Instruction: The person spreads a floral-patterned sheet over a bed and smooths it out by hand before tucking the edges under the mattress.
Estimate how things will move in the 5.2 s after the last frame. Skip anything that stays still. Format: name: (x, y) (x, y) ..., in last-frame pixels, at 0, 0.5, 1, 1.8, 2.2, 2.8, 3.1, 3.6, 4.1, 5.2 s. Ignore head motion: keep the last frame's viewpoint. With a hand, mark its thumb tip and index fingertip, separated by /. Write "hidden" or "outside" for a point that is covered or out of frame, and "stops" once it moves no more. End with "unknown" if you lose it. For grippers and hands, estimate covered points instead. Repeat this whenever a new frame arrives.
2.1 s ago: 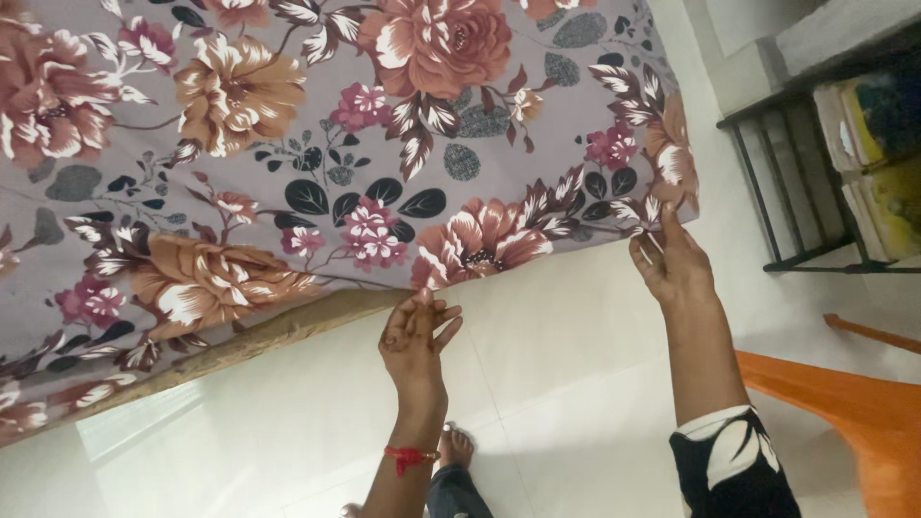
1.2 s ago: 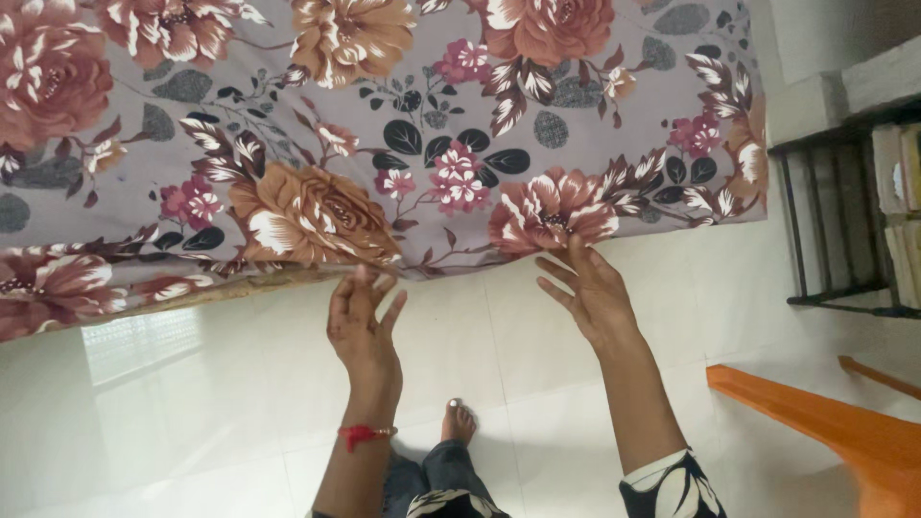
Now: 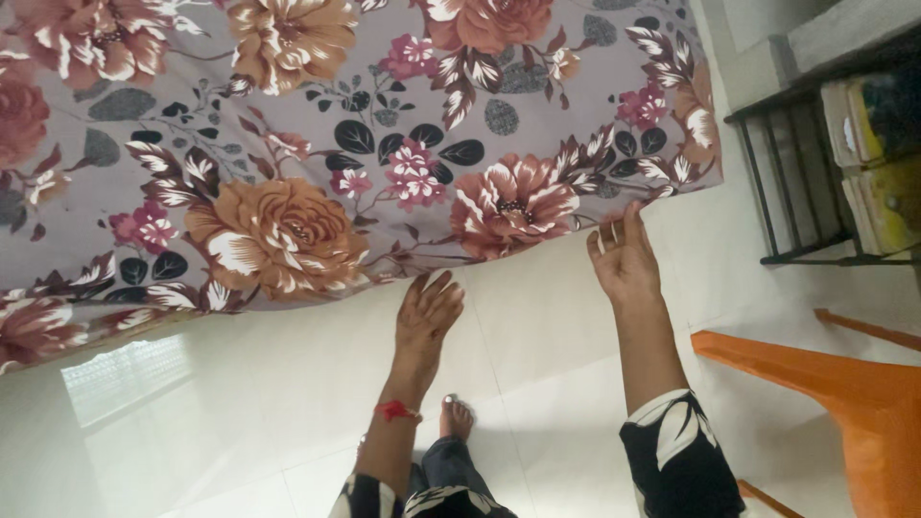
grey floral bedsheet: (338, 144) (362, 134) (354, 140) (170, 162) (127, 174) (106, 178) (83, 185) (76, 193) (77, 196) (78, 181)
left hand: (453, 301)/(437, 279) (466, 268)/(460, 266) (406, 287)/(407, 282) (131, 259)/(167, 266) (142, 309)/(143, 314) (108, 322)/(121, 332) (25, 312)/(49, 319) (30, 345)/(35, 350) (18, 358)/(13, 358) outside
right hand: (638, 208)/(628, 211) (680, 187)/(668, 189) (578, 223)/(580, 221) (296, 250)/(305, 279) (294, 271)/(299, 282) (283, 268)/(304, 277) (173, 294)/(195, 297) (187, 291)/(195, 292) (203, 296)/(229, 294) (114, 363)/(139, 354)

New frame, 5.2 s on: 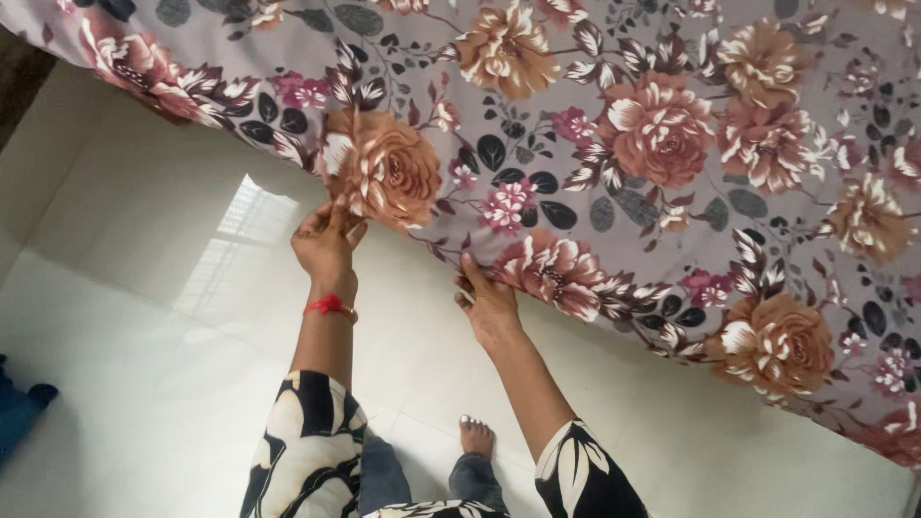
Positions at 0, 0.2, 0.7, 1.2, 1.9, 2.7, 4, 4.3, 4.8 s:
grey floral bedsheet: (590, 158) (578, 152) (571, 155) (598, 147) (590, 137) (510, 73) (447, 64) (440, 81) (428, 63)
left hand: (341, 203)/(344, 208) (350, 228)/(349, 224) (328, 195)/(320, 183) (355, 181)/(346, 178) (308, 110)/(307, 117) (226, 99)/(235, 103) (86, 74)/(94, 77) (8, 7)/(30, 28) outside
right hand: (465, 263)/(471, 266) (475, 265)/(481, 273) (484, 274)/(484, 275) (516, 278)/(514, 277) (467, 227)/(467, 231) (399, 173)/(399, 177) (330, 191)/(335, 192) (247, 151)/(248, 158) (266, 25)/outside

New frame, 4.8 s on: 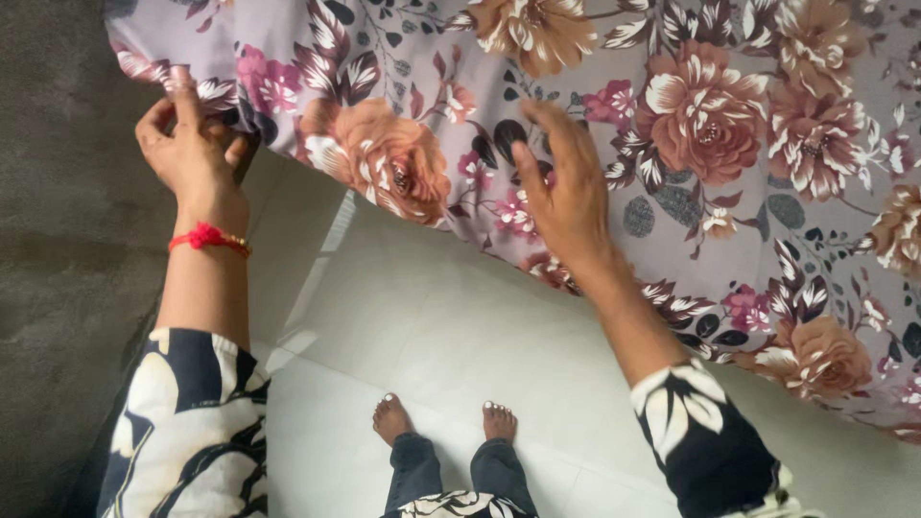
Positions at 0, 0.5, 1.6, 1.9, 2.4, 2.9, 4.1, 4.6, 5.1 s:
grey floral bedsheet: (633, 165) (622, 158) (586, 145) (588, 150) (570, 142) (564, 138) (603, 151) (654, 161) (674, 170)
left hand: (182, 89)/(189, 104) (138, 79)/(178, 83) (189, 14)/(216, 24) (170, 34)/(164, 53) (187, 57)/(210, 68) (156, 72)/(169, 58) (129, 49)/(143, 55) (219, 61)/(201, 79) (483, 46)/outside
right hand: (521, 153)/(533, 113) (438, 123)/(474, 41) (340, 143)/(321, 127) (324, 143)/(314, 126) (316, 138)/(300, 125) (312, 128)/(294, 115) (354, 161)/(340, 142) (447, 225)/(428, 193) (588, 197)/(651, 142)

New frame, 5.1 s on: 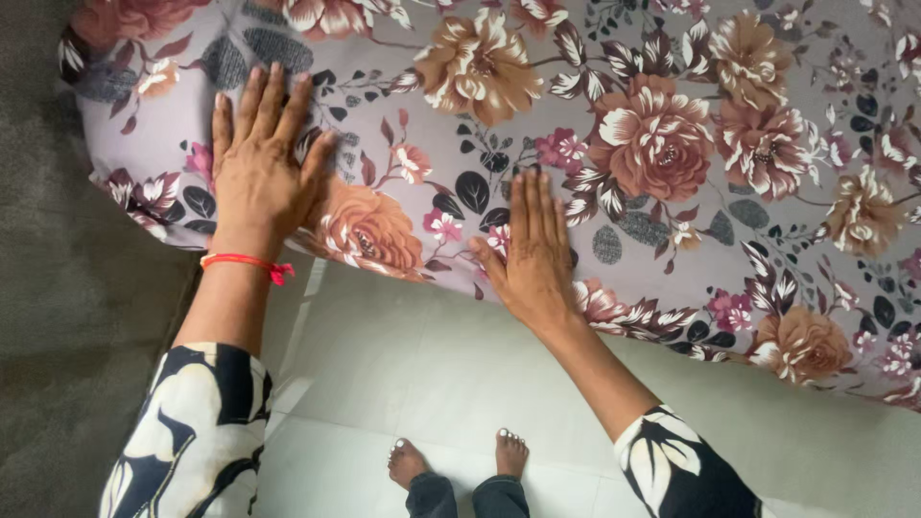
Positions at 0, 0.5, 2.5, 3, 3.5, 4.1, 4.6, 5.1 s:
floral pillow: hidden hidden outside outside outside outside outside (379, 40)
left hand: (339, 138)/(313, 70) (365, 128)/(338, 59) unknown
right hand: (478, 239)/(520, 176) (665, 185)/(697, 145) outside outside outside outside (509, 113)/(577, 90) outside

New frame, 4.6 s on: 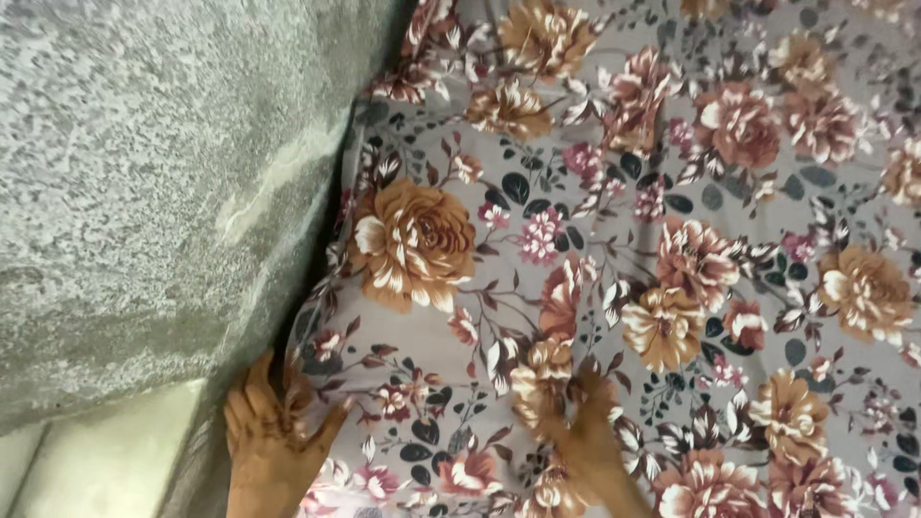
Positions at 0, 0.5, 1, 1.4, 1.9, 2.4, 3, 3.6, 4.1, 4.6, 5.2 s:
floral pillow: (439, 309) (432, 356) (431, 343) (437, 330) (447, 292) (447, 292) (449, 303) (435, 319) (438, 321) (442, 320) (385, 311)
left hand: (347, 407)/(275, 363) (392, 206)/(373, 184) (368, 174)/(378, 176) (352, 169)/(367, 175) (386, 186)/(367, 156) (367, 322)/(346, 285) (344, 507)/(331, 486) outside/(338, 500) outside outside (374, 185)/(377, 174)
right hand: (542, 403)/(590, 367) (510, 211)/(522, 189) (516, 216)/(537, 203) (541, 189)/(542, 196) (541, 204)/(561, 170) (564, 332)/(581, 322) (546, 496)/(562, 496) outside/(554, 493) (528, 514)/(549, 513) (541, 511)/(560, 490) (508, 240)/(510, 234)

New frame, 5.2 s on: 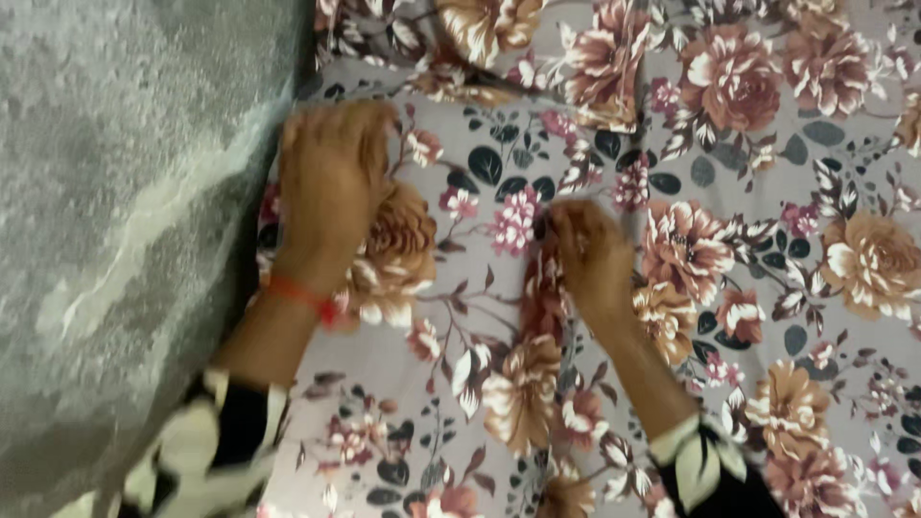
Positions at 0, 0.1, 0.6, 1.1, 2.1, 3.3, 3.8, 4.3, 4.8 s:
left hand: (383, 137)/(387, 122) (369, 88)/(375, 80) (360, 139)/(372, 132) (439, 100)/(419, 21) (633, 245)/(640, 181) (629, 363)/(616, 308) (609, 443)/(599, 391) (610, 483)/(601, 429) (642, 322)/(614, 276)
right hand: (555, 216)/(556, 207) (544, 161)/(548, 147) (487, 177)/(480, 163) (516, 98)/(544, 40) (666, 307)/(693, 265) (620, 279)/(657, 239) (651, 259)/(690, 217) (788, 281)/(829, 269) (772, 324)/(816, 308)

